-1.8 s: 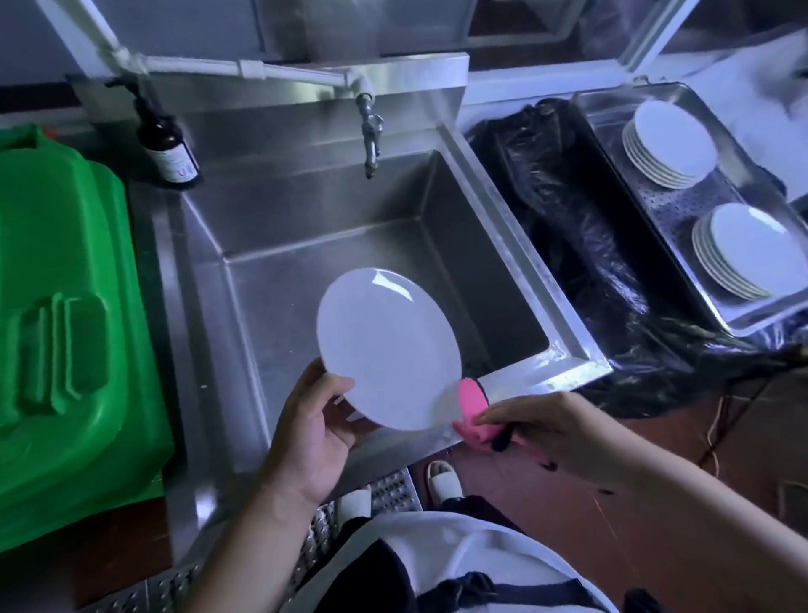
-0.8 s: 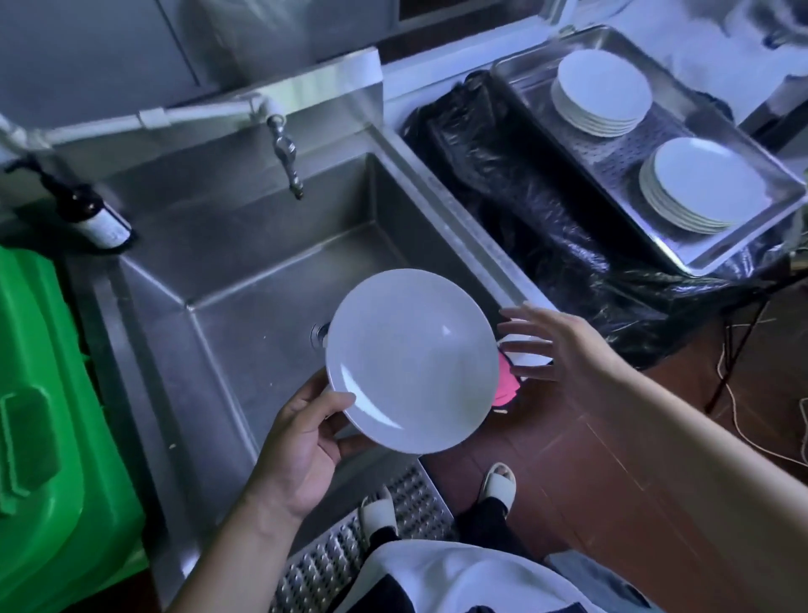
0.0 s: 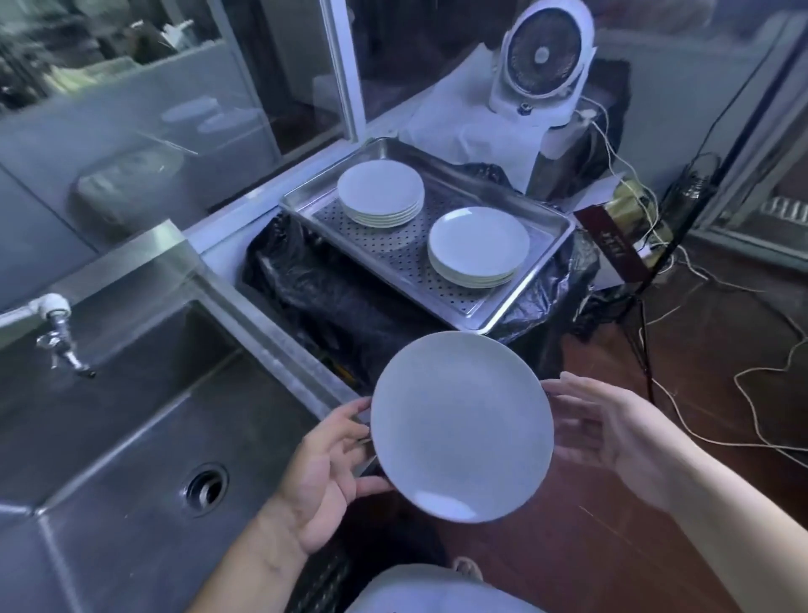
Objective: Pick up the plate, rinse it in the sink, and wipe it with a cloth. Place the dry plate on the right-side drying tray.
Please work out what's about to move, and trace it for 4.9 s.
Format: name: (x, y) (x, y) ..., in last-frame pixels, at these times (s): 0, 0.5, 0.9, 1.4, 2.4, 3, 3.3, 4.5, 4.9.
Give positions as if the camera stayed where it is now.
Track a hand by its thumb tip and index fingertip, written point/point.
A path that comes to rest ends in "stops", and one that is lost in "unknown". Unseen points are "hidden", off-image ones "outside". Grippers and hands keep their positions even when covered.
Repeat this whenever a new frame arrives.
white plate: (462, 426) (505, 293) (489, 232) (482, 234) (484, 235) (484, 235) (484, 235) (553, 298) outside
stack of white plates: (477, 248) (477, 248) (477, 248) (477, 248) (477, 248) (477, 248) (477, 248) (548, 301) outside
left hand: (373, 432)/(388, 403) (437, 308)/(457, 283) (450, 248)/(460, 243) (453, 249)/(456, 250) (492, 266)/(451, 265) (513, 284)/(472, 290) (489, 242)/(462, 274) (587, 359)/(566, 358) outside
right hand: (557, 379)/(533, 395) (561, 248)/(549, 260) (517, 191)/(514, 205) (504, 201)/(502, 210) (540, 228)/(519, 217) (558, 226)/(549, 221) (513, 204)/(514, 216) (547, 249)/(536, 264) outside

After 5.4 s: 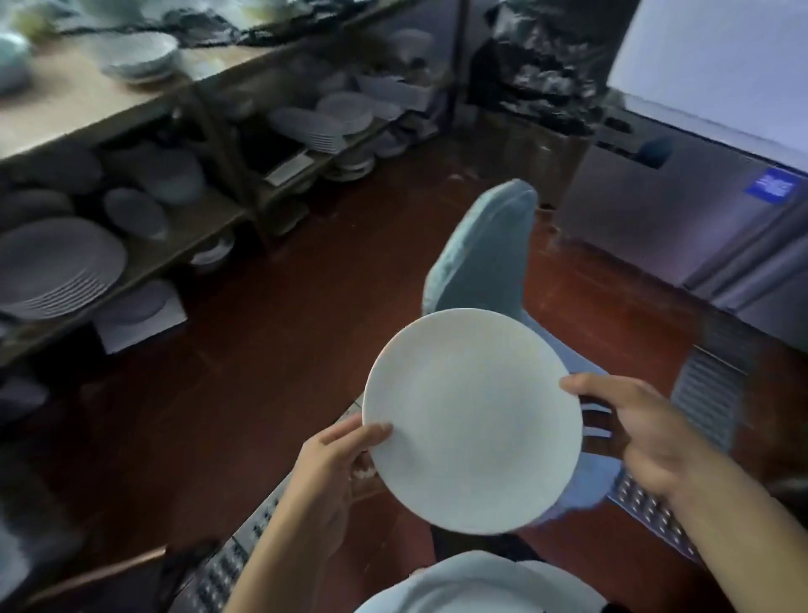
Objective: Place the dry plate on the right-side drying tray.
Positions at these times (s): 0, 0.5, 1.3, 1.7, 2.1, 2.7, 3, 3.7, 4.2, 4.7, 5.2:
white plate: (472, 420) (332, 256) (135, 124) (114, 78) (78, 56) (32, 76) (28, 82) (7, 49) hidden hidden hidden
stack of white plates: (472, 420) (332, 257) (135, 124) (114, 79) (78, 56) (32, 76) (28, 82) (7, 50) hidden hidden hidden
left hand: (395, 438)/(404, 425) (270, 288)/(279, 289) (83, 140)/(98, 144) (71, 91)/(82, 102) (42, 66)/(51, 81) outside/(11, 100) outside/(10, 102) (32, 40)/(15, 23) (163, 20)/(191, 8) (253, 165)/(287, 144) (382, 304)/(439, 307)
right hand: (561, 382)/(548, 391) (381, 212)/(376, 226) (183, 98)/(182, 109) (153, 60)/(151, 65) (99, 35)/(102, 46) (54, 51)/(65, 72) (56, 64)/(63, 77) (55, 24)/(66, 15) (211, 60)/(244, 58) (263, 214)/(293, 234) (359, 339)/(386, 392)

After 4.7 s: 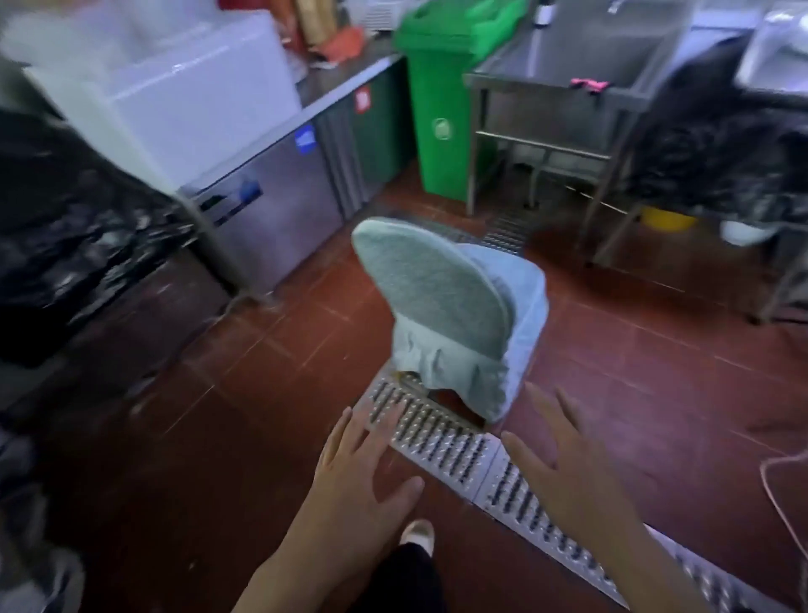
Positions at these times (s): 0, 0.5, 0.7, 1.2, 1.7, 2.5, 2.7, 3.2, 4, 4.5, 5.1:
left hand: (430, 464)/(414, 389) (609, 255)/(613, 202) (653, 231)/(663, 187) (745, 122)/(751, 91) (755, 58)/(752, 42) (804, 11)/(787, 7) (799, 14)/(789, 15) (794, 23)/(797, 25) (799, 2)/(805, 6) outside outside
right hand: (510, 427)/(532, 375) (664, 251)/(706, 217) (722, 231)/(767, 207) outside outside outside outside outside outside outside outside

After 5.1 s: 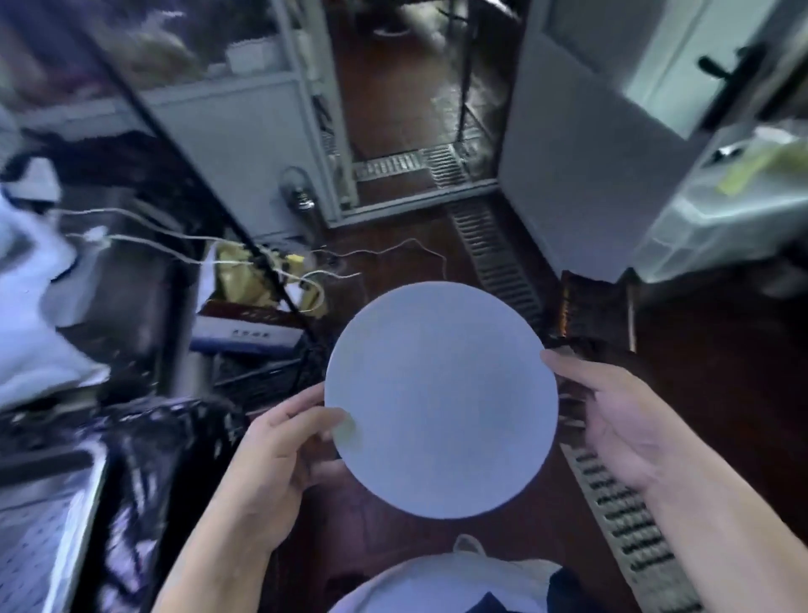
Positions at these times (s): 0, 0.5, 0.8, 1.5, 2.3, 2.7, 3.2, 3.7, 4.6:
stack of white plates: (441, 399) (637, 324) (766, 252) outside outside outside outside outside outside
left hand: (349, 420)/(363, 388) (562, 286)/(581, 277) (694, 211)/(700, 212) outside outside outside outside outside outside
right hand: (537, 360)/(516, 367) (764, 325)/(728, 329) outside outside outside outside outside outside outside

